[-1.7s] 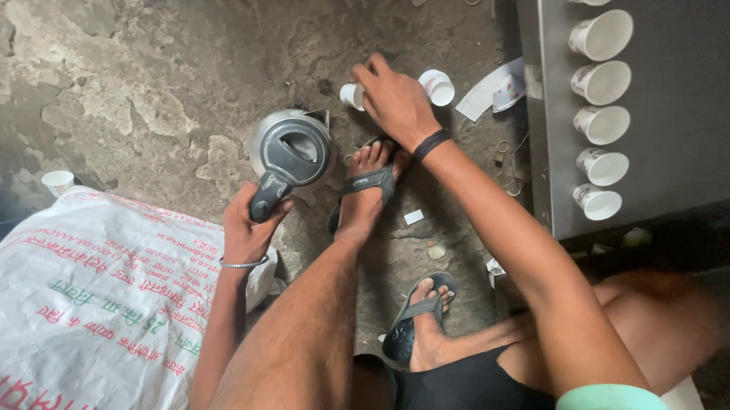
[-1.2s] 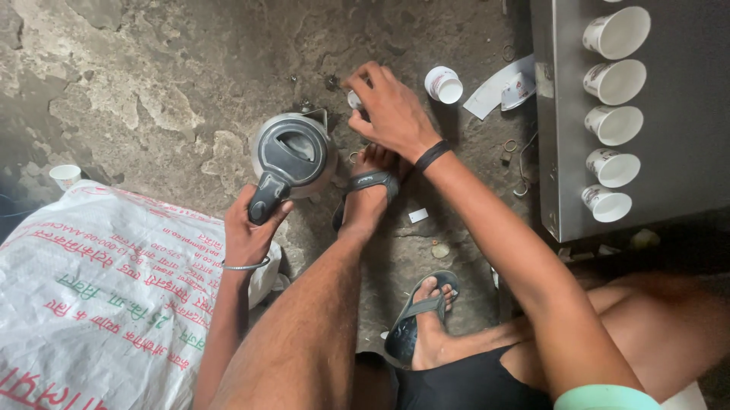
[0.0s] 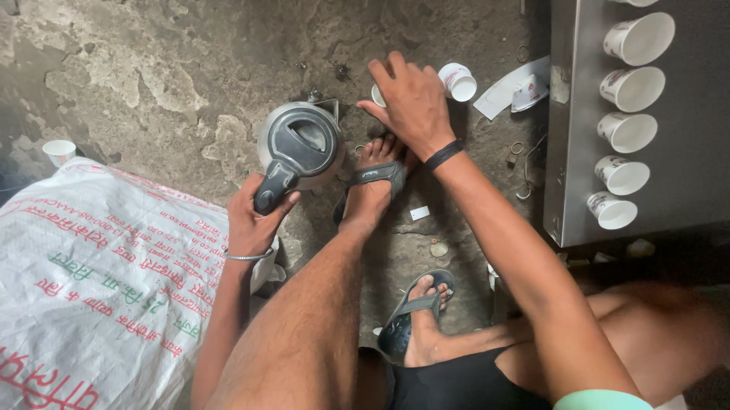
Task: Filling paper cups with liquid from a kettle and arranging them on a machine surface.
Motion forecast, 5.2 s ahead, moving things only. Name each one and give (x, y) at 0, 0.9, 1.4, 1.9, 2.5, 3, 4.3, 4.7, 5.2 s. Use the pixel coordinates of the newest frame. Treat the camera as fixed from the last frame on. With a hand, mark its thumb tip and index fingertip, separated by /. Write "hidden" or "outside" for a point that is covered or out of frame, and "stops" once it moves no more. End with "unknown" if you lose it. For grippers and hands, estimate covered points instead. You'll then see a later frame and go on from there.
steel electric kettle: (301, 146) (296, 153) (303, 141) (292, 158) (299, 158) (299, 156) (300, 150) (299, 166) (300, 167)
white paper cup: (380, 95) (342, 96) (375, 97) (582, 251) (609, 242) (604, 235) stops
white paper cup: hidden hidden hidden hidden hidden hidden (394, 118) (354, 118) (348, 122)
left hand: (297, 197)/(278, 193) (296, 198)/(270, 198) (294, 196)/(273, 192) (287, 205)/(280, 192) (297, 205)/(289, 198) (294, 200)/(285, 192) (293, 204)/(271, 202) (293, 219)/(267, 214) (297, 216)/(271, 209)
right hand: (363, 106)/(375, 68) (357, 104)/(329, 58) (377, 120)/(384, 54) (559, 256)/(612, 240) (589, 247)/(648, 237) (582, 232)/(637, 223) (394, 143)/(406, 100) (366, 128)/(355, 97) (365, 130)/(347, 103)

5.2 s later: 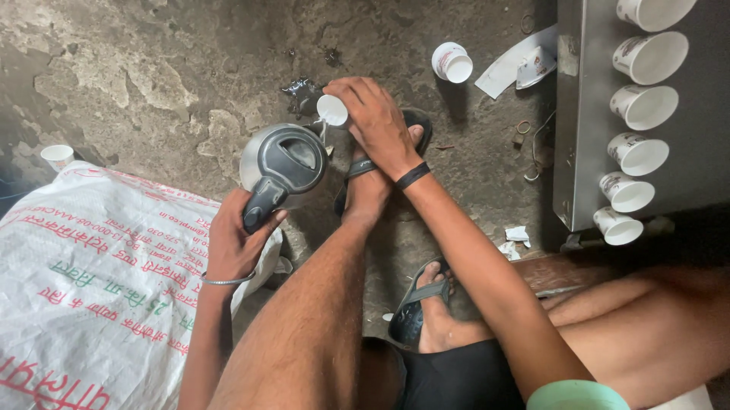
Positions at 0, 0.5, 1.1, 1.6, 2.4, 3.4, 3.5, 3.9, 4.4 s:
steel electric kettle: (284, 163) (284, 155) (287, 147) (288, 146) (290, 144) (270, 127) (272, 114) (265, 135) (284, 143)
white paper cup: (333, 110) (335, 106) (618, 195) (693, 205) (670, 206) (654, 210) stops
white paper cup: hidden hidden hidden hidden hidden hidden hidden (437, 58) (410, 97)
left hand: (285, 215)/(257, 209) (281, 211)/(256, 207) (414, 141)/(399, 130) (404, 146)/(413, 126) (411, 142)/(410, 126) (326, 143)/(332, 115) (254, 153)/(252, 124) (254, 188)/(236, 182) (270, 198)/(245, 196)
right hand: (351, 118)/(328, 90) (350, 122)/(332, 83) (568, 200)/(632, 176) (649, 206)/(696, 191) (600, 225)/(710, 187) (649, 234)/(721, 201) (682, 225)/outside (419, 75)/(442, 38) (412, 123)/(415, 81)

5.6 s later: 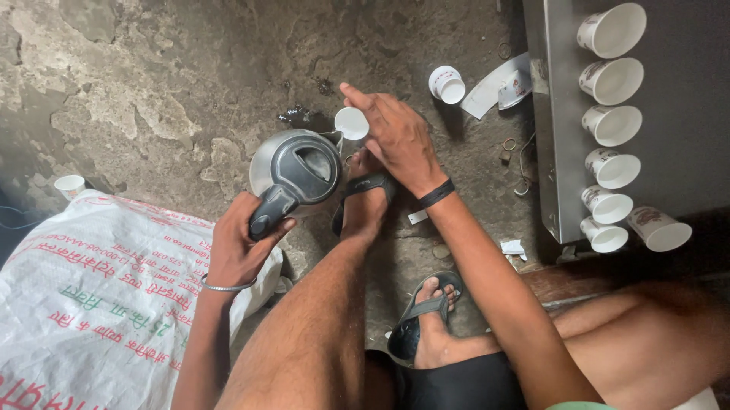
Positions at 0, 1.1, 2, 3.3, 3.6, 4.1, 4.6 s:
steel electric kettle: (297, 171) (299, 162) (296, 161) (291, 153) (298, 155) (295, 171) (294, 168)
white paper cup: (351, 123) (700, 88) (672, 59) (692, 61) stops
white paper cup: hidden hidden hidden (473, 121) (408, 133) (351, 131) (354, 122)
left hand: (293, 223)/(263, 218) (396, 170)/(412, 144) (392, 171)/(411, 144) (285, 204)/(264, 206) (292, 212)/(267, 209) (293, 224)/(269, 212) (291, 220)/(266, 213)
right hand: (367, 133)/(345, 82) (653, 106)/outside (649, 73)/(705, 39) (460, 123)/(480, 88) (406, 154)/(414, 127) (358, 138)/(344, 96) (358, 142)/(357, 79)

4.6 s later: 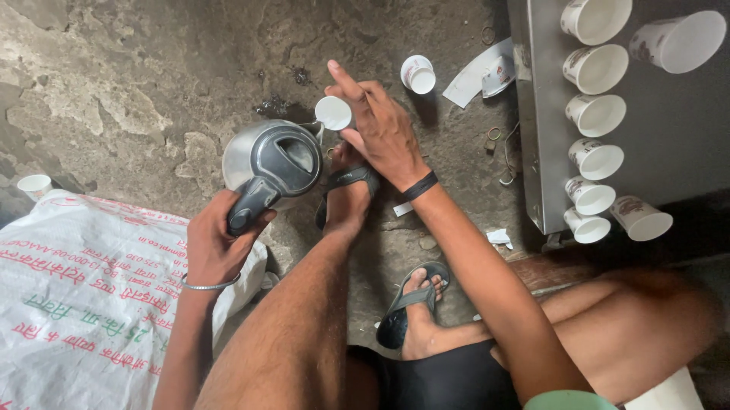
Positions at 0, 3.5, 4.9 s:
left hand: (273, 217)/(245, 210) (254, 210)/(235, 211) (265, 215)/(249, 208)
right hand: (340, 134)/(335, 66) (675, 27)/outside (566, 161)/(605, 134)

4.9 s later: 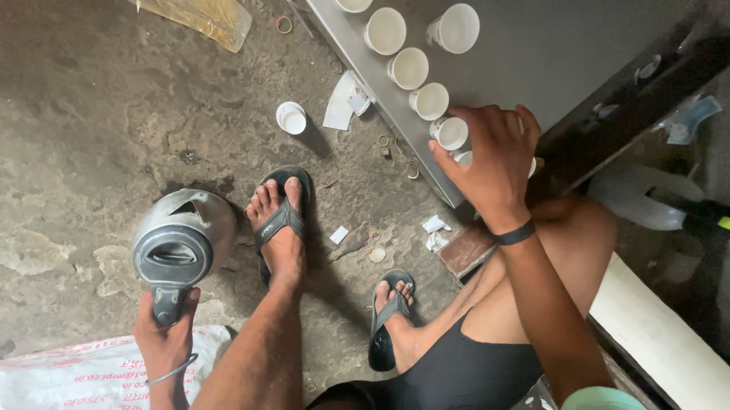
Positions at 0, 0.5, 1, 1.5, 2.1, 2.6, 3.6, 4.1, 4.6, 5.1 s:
white paper cup: hidden hidden hidden hidden hidden hidden hidden (279, 124) (297, 143) (229, 175)
left hand: (196, 292)/(178, 291) (195, 290)/(179, 283) (196, 289)/(180, 287) (194, 285)/(179, 281) (289, 199)/(291, 174) (291, 192)/(277, 182) (285, 200)/(285, 177) (193, 288)/(171, 296) (195, 286)/(169, 292) (197, 290)/(159, 288)
right hand: (435, 146)/(453, 113) (444, 177)/(484, 124) (453, 172)/(474, 143) (467, 208)/(499, 146) (468, 194)/(505, 139) (474, 202)/(530, 140) (502, 172)/(518, 128) (282, 157)/(277, 109) (305, 162)/(288, 124) (247, 183)/(213, 142)

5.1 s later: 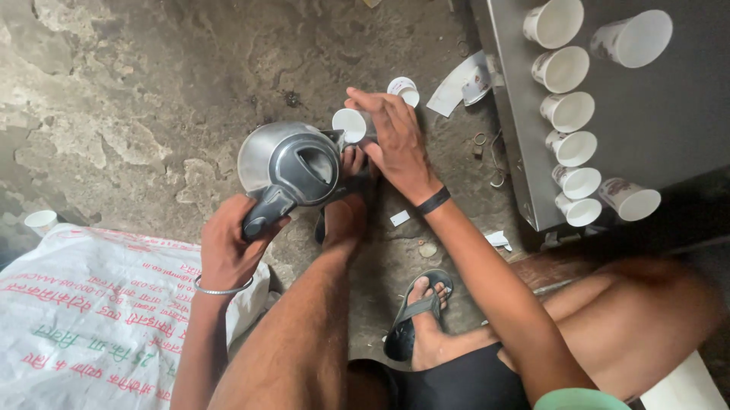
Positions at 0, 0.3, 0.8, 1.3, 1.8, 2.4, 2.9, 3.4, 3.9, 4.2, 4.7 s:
steel electric kettle: (290, 165) (284, 165) (282, 166) (286, 164) (271, 145) (271, 152) (266, 157) (269, 158) stops
white paper cup: (350, 125) (342, 123) (344, 119) (345, 118) (388, 132) (653, 18) outside (707, 30) (699, 35) (713, 35) (713, 35)
left hand: (288, 223)/(257, 211) (285, 223)/(255, 212) (285, 220)/(254, 209) (287, 219)/(257, 208) (267, 199)/(249, 198) (267, 202)/(246, 206) (262, 209)/(244, 209) (264, 209)/(246, 214) (266, 209)/(248, 213) (268, 205)/(252, 203) (267, 206)/(246, 205)
right hand: (359, 139)/(353, 89) (362, 137)/(340, 85) (361, 131)/(345, 79) (351, 128)/(347, 78) (384, 155)/(398, 98) (591, 53)/outside (700, 30)/outside (666, 49)/(718, 17) (657, 56)/(711, 21) (678, 73)/outside (385, 128)/(407, 85)

